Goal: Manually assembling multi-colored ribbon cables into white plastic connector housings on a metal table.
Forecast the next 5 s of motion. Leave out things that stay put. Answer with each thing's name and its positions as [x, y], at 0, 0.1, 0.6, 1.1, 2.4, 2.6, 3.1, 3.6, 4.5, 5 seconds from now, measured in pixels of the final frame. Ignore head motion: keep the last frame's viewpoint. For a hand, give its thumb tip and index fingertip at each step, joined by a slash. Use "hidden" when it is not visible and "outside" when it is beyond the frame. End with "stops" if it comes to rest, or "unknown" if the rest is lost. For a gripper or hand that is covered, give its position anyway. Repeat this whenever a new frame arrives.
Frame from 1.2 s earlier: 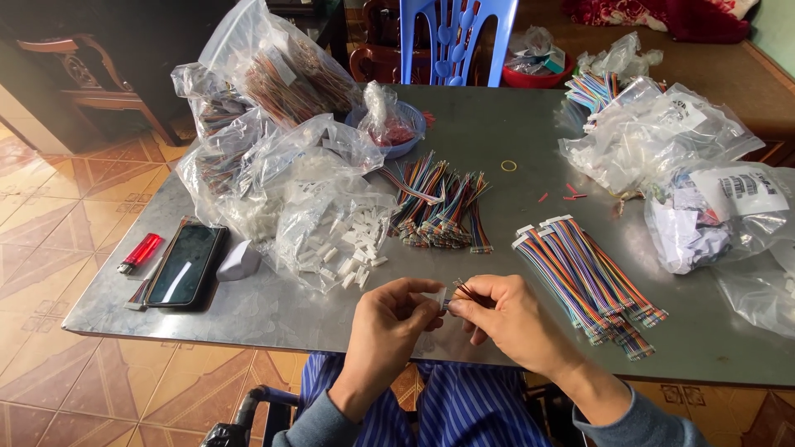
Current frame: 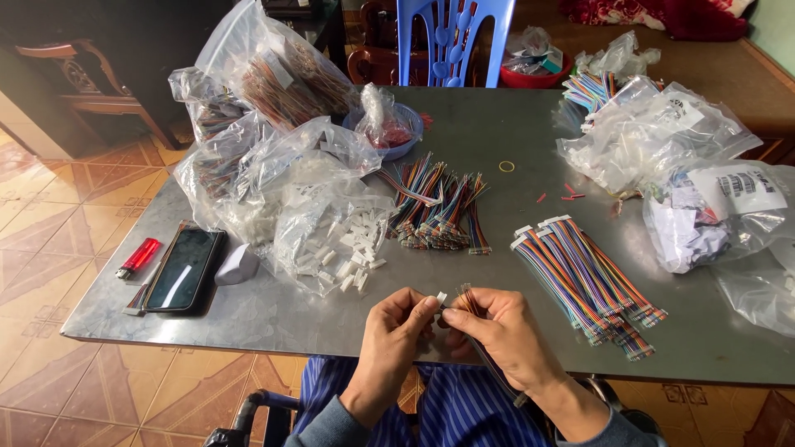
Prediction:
multi-colored ribbon cable with white connectors: [484, 351] [483, 350] [478, 316] [434, 311] [442, 344] [453, 353] [462, 390] [488, 360] [491, 370] [495, 370]
left hand: [435, 297]/[431, 321] [434, 297]/[430, 321] [485, 349]/[478, 350] [452, 337]/[445, 354] [459, 395]/[450, 399] [439, 377]/[417, 355] [436, 319]/[423, 334] [431, 307]/[430, 298] [432, 304]/[435, 295] [435, 305]/[437, 299]
right hand: [444, 311]/[457, 328] [443, 311]/[452, 327] [470, 264]/[464, 266] [437, 331]/[435, 326] [456, 289]/[452, 284] [449, 302]/[464, 313] [431, 343]/[447, 350] [447, 306]/[450, 318] [453, 307]/[453, 320] [453, 305]/[452, 317]

